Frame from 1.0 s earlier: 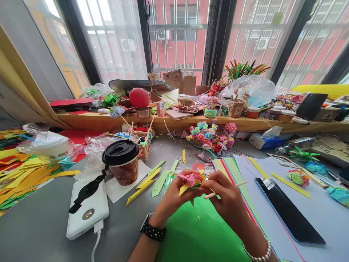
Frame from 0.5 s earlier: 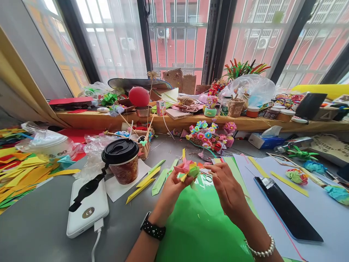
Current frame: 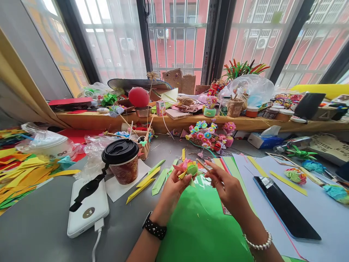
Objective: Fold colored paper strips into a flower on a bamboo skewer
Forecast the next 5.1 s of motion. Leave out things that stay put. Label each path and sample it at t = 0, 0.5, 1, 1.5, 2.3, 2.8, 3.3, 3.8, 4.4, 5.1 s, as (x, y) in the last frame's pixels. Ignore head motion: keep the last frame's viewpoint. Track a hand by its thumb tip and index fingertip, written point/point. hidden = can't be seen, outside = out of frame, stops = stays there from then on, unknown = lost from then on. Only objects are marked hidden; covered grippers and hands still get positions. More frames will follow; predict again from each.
pink, yellow and green folded paper flower: (188, 169) (195, 173) (197, 174) (195, 173) (197, 179) (196, 180) (196, 182) (196, 183) (194, 180) (193, 179)
bamboo skewer: (216, 177) (221, 184) (221, 184) (220, 184) (224, 185) (220, 186) (220, 192) (221, 190) (215, 184) (215, 183)
left hand: (192, 175)/(188, 164) (198, 180)/(197, 171) (200, 180)/(196, 170) (199, 179)/(195, 175) (194, 183)/(198, 180) (193, 184)/(197, 186) (194, 184)/(198, 185) (194, 182)/(197, 184) (182, 167)/(191, 169) (192, 174)/(195, 174)
right hand: (211, 175)/(205, 164) (206, 178)/(204, 176) (203, 179)/(204, 181) (202, 181)/(202, 182) (200, 182)/(197, 186) (198, 185)/(195, 188) (198, 183)/(198, 187) (198, 182)/(197, 187) (200, 180)/(199, 184) (201, 180)/(198, 183)

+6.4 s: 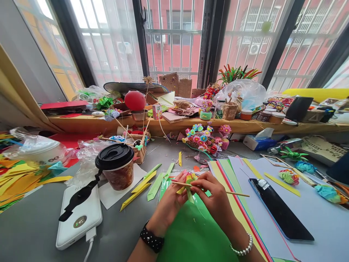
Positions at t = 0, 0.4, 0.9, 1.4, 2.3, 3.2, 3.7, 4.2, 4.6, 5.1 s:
left hand: (185, 177)/(187, 170) (188, 177)/(188, 170) (187, 176)/(188, 173) (187, 174)/(190, 172) (186, 174)/(186, 169) (187, 176)/(187, 168) (184, 174)/(184, 165) (191, 177)/(193, 179) stops
right hand: (193, 186)/(190, 186) (195, 184)/(192, 187) (195, 185)/(193, 189) (193, 187)/(195, 190) (194, 186)/(193, 189) (194, 185)/(192, 189) (195, 186)/(194, 184) (198, 182)/(197, 187) stops

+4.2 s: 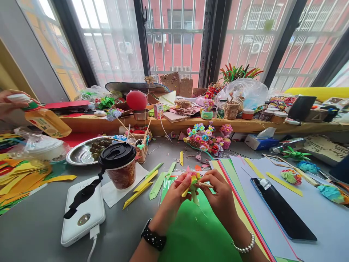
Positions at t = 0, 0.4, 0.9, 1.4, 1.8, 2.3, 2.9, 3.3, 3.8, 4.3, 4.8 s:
pink, yellow and green folded paper flower: (192, 180) (191, 180) (192, 180) (190, 179) (191, 183) (193, 181) (192, 180) (192, 180) (188, 174) (188, 173) (190, 171)
left hand: (193, 176)/(195, 178) (190, 174)/(196, 177) (192, 176)/(197, 179) (188, 173)/(194, 175) (191, 176)/(190, 171) (192, 178)/(194, 175) (193, 182)/(195, 175) (194, 183)/(196, 176) (189, 183)/(187, 167) (188, 183)/(185, 169) (186, 177)/(184, 171)
right hand: (200, 181)/(200, 186) (197, 183)/(197, 184) (200, 181)/(199, 185) (195, 186)/(196, 183) (195, 185)/(197, 188) (198, 183)/(199, 186) (198, 184)/(198, 185) (200, 183)/(199, 185) (203, 179)/(201, 171) (203, 179)/(202, 180) (205, 179)/(203, 179)

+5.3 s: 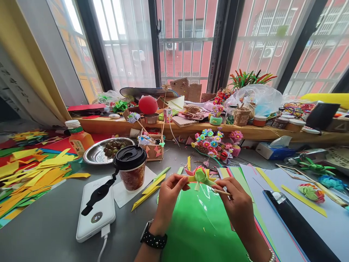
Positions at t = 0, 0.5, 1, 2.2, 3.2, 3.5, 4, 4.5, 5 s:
pink, yellow and green folded paper flower: (200, 175) (201, 179) (198, 181) (203, 176) (212, 185) (210, 183) (206, 193) (204, 191) (205, 190)
bamboo skewer: (230, 194) (230, 197) (227, 196) (232, 197) (243, 192) (237, 193) (226, 201) (224, 204) (225, 210)
left hand: (188, 178)/(188, 181) (188, 177)/(187, 183) (192, 182)/(191, 182) (194, 190)/(203, 184) (194, 195)/(205, 188) (192, 186)/(198, 174) (201, 191)/(207, 186) (200, 189)/(204, 188) (200, 191)/(205, 190)
right hand: (216, 186)/(214, 186) (212, 188)/(212, 186) (209, 190)/(209, 189) (212, 187)/(210, 181) (225, 181)/(222, 174) (221, 183)/(220, 183) (211, 189)/(206, 188) (210, 192)/(206, 191) (211, 196)/(204, 192)

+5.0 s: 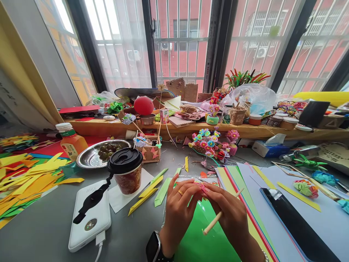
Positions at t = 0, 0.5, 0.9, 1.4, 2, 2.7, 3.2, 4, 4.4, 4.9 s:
pink, yellow and green folded paper flower: (202, 191) (199, 194) (200, 205) (202, 219) (202, 220) (200, 212) (199, 207) (199, 207) (201, 200) (200, 192)
bamboo skewer: (223, 211) (221, 210) (223, 202) (222, 204) (222, 207) (224, 205) (221, 208) (221, 204) (222, 202) (229, 194)
left hand: (198, 192)/(202, 191) (200, 195)/(202, 195) (201, 200)/(200, 201) (208, 210)/(203, 209) (204, 209)/(202, 207) (202, 204)/(197, 204) (199, 198)/(196, 200) (198, 198)/(196, 191) (198, 192)/(196, 186) (206, 207)/(194, 176)
right hand: (209, 197)/(202, 193) (206, 197)/(201, 194) (204, 198)/(207, 199) (204, 205)/(209, 209) (202, 203)/(208, 208) (208, 204)/(204, 205) (206, 201)/(203, 204) (207, 199)/(200, 197) (208, 196)/(203, 198) (212, 189)/(209, 182)

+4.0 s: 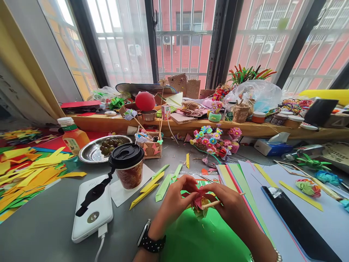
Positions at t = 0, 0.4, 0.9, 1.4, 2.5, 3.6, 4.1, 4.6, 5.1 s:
pink, yellow and green folded paper flower: (200, 203) (202, 196) (201, 188) (201, 191) (201, 192) (199, 198) (197, 203) (194, 199) (192, 198)
bamboo skewer: (222, 201) (223, 199) (231, 191) (227, 195) (227, 195) (222, 200) (224, 206) (225, 207) (225, 209)
left hand: (199, 194)/(197, 187) (200, 188)/(197, 183) (207, 203)/(196, 172) (208, 206)/(200, 183) (208, 198)/(200, 180) (186, 174)/(198, 184) (200, 193)/(197, 193) (199, 187)/(195, 192) (198, 186)/(194, 190)
right hand: (208, 196)/(201, 193) (210, 192)/(204, 194) (213, 186)/(210, 179) (215, 190)/(206, 186) (211, 191)/(206, 190) (209, 193)/(201, 192) (206, 196)/(203, 201) (208, 198)/(200, 197) (207, 199)/(199, 197)

